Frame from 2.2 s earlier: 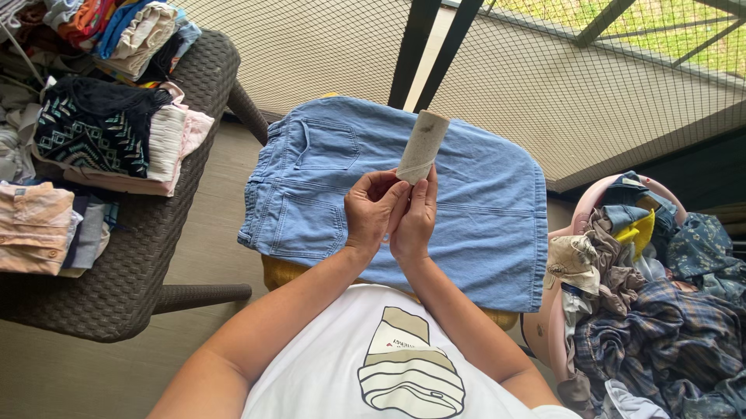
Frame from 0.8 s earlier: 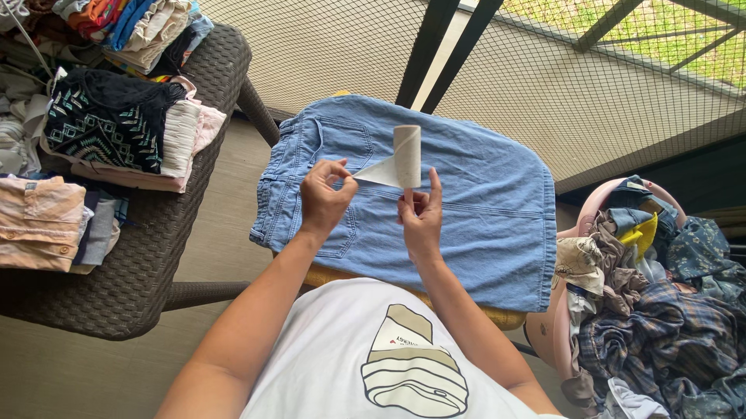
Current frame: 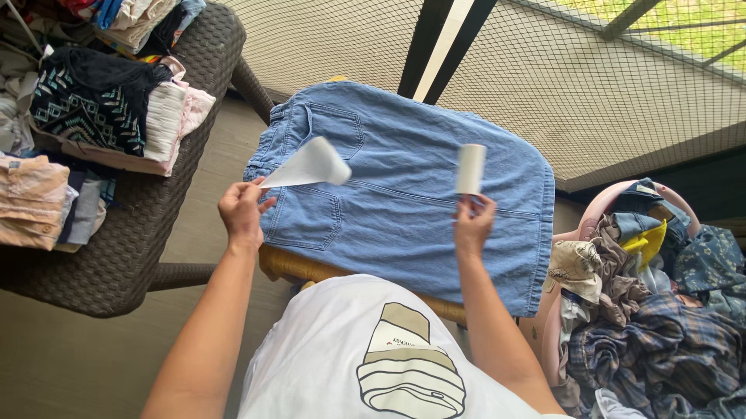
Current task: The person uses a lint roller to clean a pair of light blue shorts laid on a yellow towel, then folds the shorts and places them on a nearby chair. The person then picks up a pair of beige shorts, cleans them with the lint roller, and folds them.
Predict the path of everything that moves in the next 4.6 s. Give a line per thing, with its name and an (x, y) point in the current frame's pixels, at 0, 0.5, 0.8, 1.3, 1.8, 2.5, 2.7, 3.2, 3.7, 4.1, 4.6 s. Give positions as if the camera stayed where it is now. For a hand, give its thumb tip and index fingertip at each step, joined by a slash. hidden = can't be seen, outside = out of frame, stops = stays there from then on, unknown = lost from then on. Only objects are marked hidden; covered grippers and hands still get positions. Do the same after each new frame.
light blue denim shorts: (402, 192) (402, 192) (402, 192) (402, 192) (402, 192) (402, 192) (402, 192) (414, 190) (423, 204) (420, 207) (412, 221)
lint roller with pink handle: (470, 173) (394, 148) (360, 161) (311, 164) (374, 181) (570, 173) (416, 149) (600, 192) (600, 238) (729, 318) (519, 285)
white lint roller sheet: (310, 165) (251, 204) (206, 213) (17, 102) (61, 112) hidden hidden hidden hidden hidden hidden
left hand: (256, 188)/(257, 186) (221, 236)/(226, 229) (202, 232)/(205, 220) (12, 140)/(12, 126) (302, 183)/(293, 182) (310, 236)/(315, 187) (311, 224)/(315, 179) (286, 227)/(252, 222) (297, 160)/(298, 157) (253, 196)/(261, 188) (307, 258)/(287, 221)
right hand: (459, 199)/(472, 195) (413, 177)/(418, 172) (382, 199)/(384, 189) (333, 199)/(335, 189) (376, 212)/(379, 211) (546, 200)/(555, 192) (427, 190)/(426, 171) (568, 215)/(582, 212) (577, 260)/(570, 264) (634, 328)/(644, 339) (492, 316)/(504, 312)

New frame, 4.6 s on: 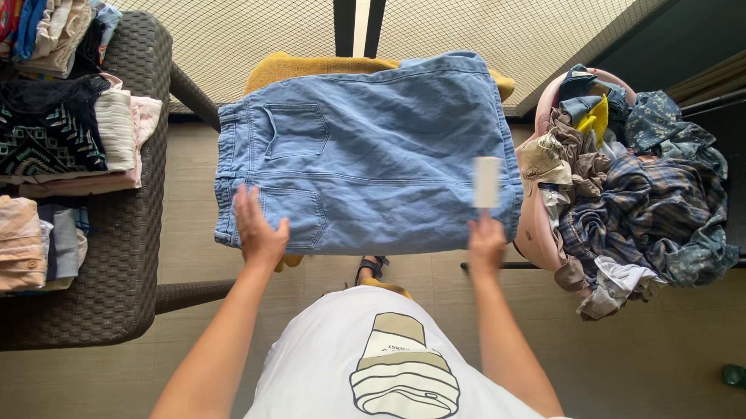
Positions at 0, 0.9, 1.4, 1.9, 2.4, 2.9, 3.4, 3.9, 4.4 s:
light blue denim shorts: (367, 163) (367, 163) (367, 163) (367, 163) (367, 163) (367, 163) (367, 163) (367, 163) (388, 140)
lint roller with pink handle: (486, 187) (463, 93) (602, 46) (474, 120) (552, 88) (379, 119) (305, 148) (442, 58) (497, 138)
left hand: (284, 221)/(252, 189) (319, 200)/(289, 140) (317, 201)/(289, 138) (314, 201)/(285, 138) (315, 203)/(286, 140) (314, 204)/(285, 141) (314, 206)/(290, 151) (322, 165)/(304, 139) (295, 101)/(293, 90)
right hand: (471, 224)/(481, 217) (464, 128)/(469, 114) (588, 78)/(586, 73) (484, 156)/(485, 137) (541, 116)/(539, 112) (405, 147)/(397, 134) (343, 163)/(333, 153) (439, 91)/(447, 90) (470, 172)/(474, 168)

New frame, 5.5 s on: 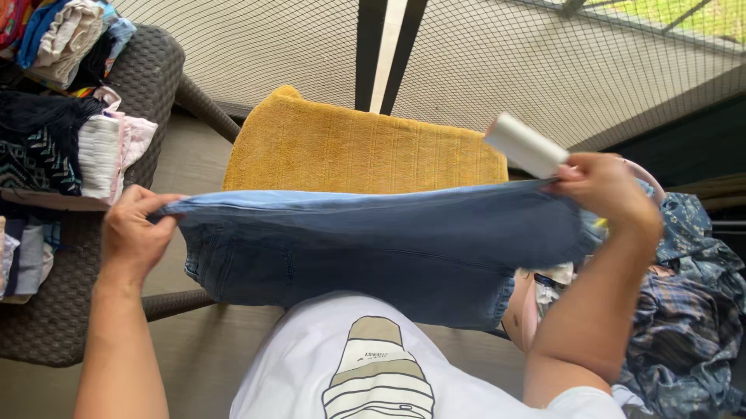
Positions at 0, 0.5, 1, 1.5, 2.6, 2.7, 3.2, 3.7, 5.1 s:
light blue denim shorts: (373, 247) (366, 210) (368, 214) (359, 219) (359, 243) (359, 243) (359, 243) (359, 243) (369, 255)
lint roller with pink handle: (530, 149) (538, 122) (467, 119) (488, 124) (431, 231) (372, 252) (574, 228) (518, 251) (533, 212)
left hand: (177, 213)/(182, 196) (243, 157)/(230, 129) (244, 148)/(249, 120) (227, 157)/(235, 150) (319, 254)/(316, 214) (331, 261)/(326, 216) (331, 263)/(325, 218) (330, 265)/(324, 219) (248, 242)/(254, 214)
right hand: (557, 170)/(554, 171) (535, 152)/(539, 151) (483, 140)/(487, 127) (506, 143)/(510, 142) (427, 266)/(421, 264) (395, 282)/(393, 270) (559, 253)/(566, 243) (518, 289)/(526, 276) (513, 244)/(531, 229)

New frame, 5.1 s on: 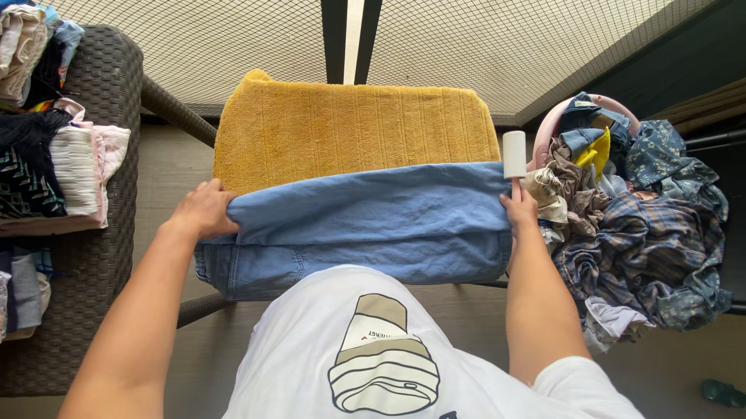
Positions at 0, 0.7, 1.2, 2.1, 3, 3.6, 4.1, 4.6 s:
light blue denim shorts: (361, 225) (365, 231) (354, 239) (353, 202) (348, 159) (359, 182) (369, 159) (366, 171)
lint roller with pink handle: (514, 159) (539, 172) (438, 173) (508, 82) (541, 211) (575, 240) (620, 140) (523, 194)
left hand: (237, 229)/(238, 201) (224, 249)/(231, 233) (222, 244)/(226, 226) (189, 179)/(193, 155) (215, 178)/(211, 184) (221, 242)/(219, 221) (212, 174)/(204, 171) (293, 210)/(283, 214)
right hand: (499, 194)/(514, 177) (513, 211)/(525, 206) (480, 190)/(469, 179) (561, 123)/(549, 107) (494, 224)/(502, 221) (527, 255)/(544, 255) (552, 154)/(569, 151) (482, 210)/(507, 201)

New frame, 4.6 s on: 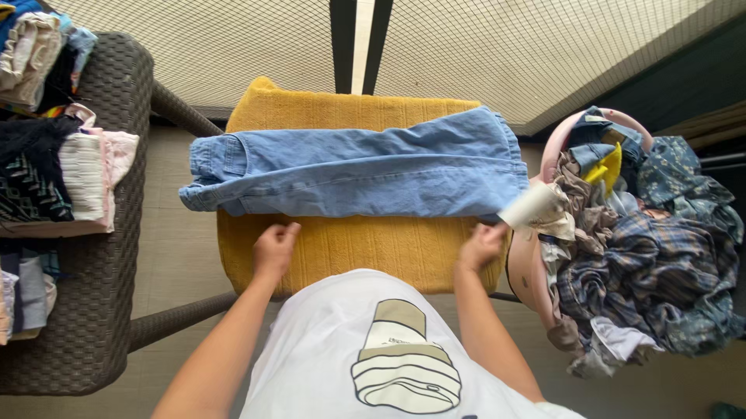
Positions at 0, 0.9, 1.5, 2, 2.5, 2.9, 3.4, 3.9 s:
light blue denim shorts: (359, 171) (359, 171) (359, 171) (359, 171) (359, 171) (359, 171) (371, 182) (373, 187)
lint roller with pink handle: (526, 208) (574, 220) (424, 215) (478, 221) (471, 165) (475, 127) (426, 119) (496, 80)
left hand: (295, 220)/(285, 223) (231, 215)/(168, 205) (307, 212)/(293, 172) (307, 207)/(293, 168) (307, 210)/(291, 172) stops
right hand: (484, 223)/(509, 215) (529, 233)/(538, 232) (434, 247)/(436, 237) (479, 260)/(483, 249) (473, 208)/(468, 200) (483, 153)/(478, 153) (460, 126)/(457, 118) (504, 111)/(515, 99)

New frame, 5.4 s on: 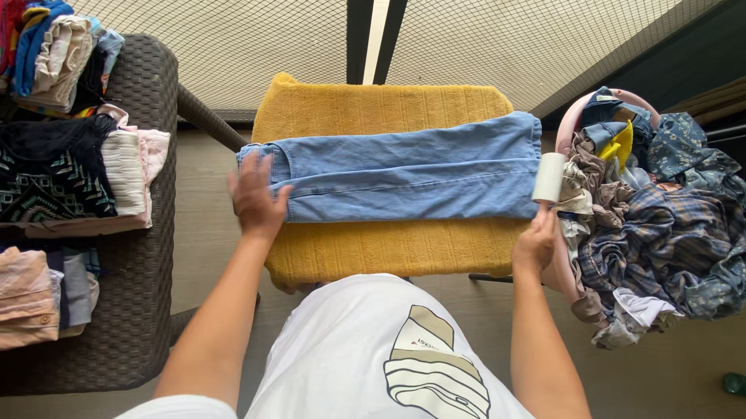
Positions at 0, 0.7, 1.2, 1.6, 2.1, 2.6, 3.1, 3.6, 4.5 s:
light blue denim shorts: (394, 175) (391, 164) (384, 160) (403, 167) (399, 167) (401, 167) (452, 155) (462, 178) (456, 173)
lint roller with pink handle: (548, 183) (385, 189) (460, 182) (435, 164) (415, 148) (413, 156) (480, 171) (476, 240) (540, 152)
left hand: (291, 190)/(267, 162) (270, 160)/(258, 156) (316, 151)/(274, 129) (362, 213)/(355, 181) (315, 183)/(301, 182) (323, 192)/(302, 185) (457, 188)/(426, 140) (430, 202)/(402, 192) (441, 184)/(417, 184)
right hand: (539, 216)/(540, 213) (400, 223)/(403, 208) (436, 217)/(438, 217) (411, 191)/(415, 190) (389, 187)/(401, 178) (399, 195)/(409, 176) (430, 204)/(439, 196) (465, 236)/(465, 240) (508, 178)/(517, 178)

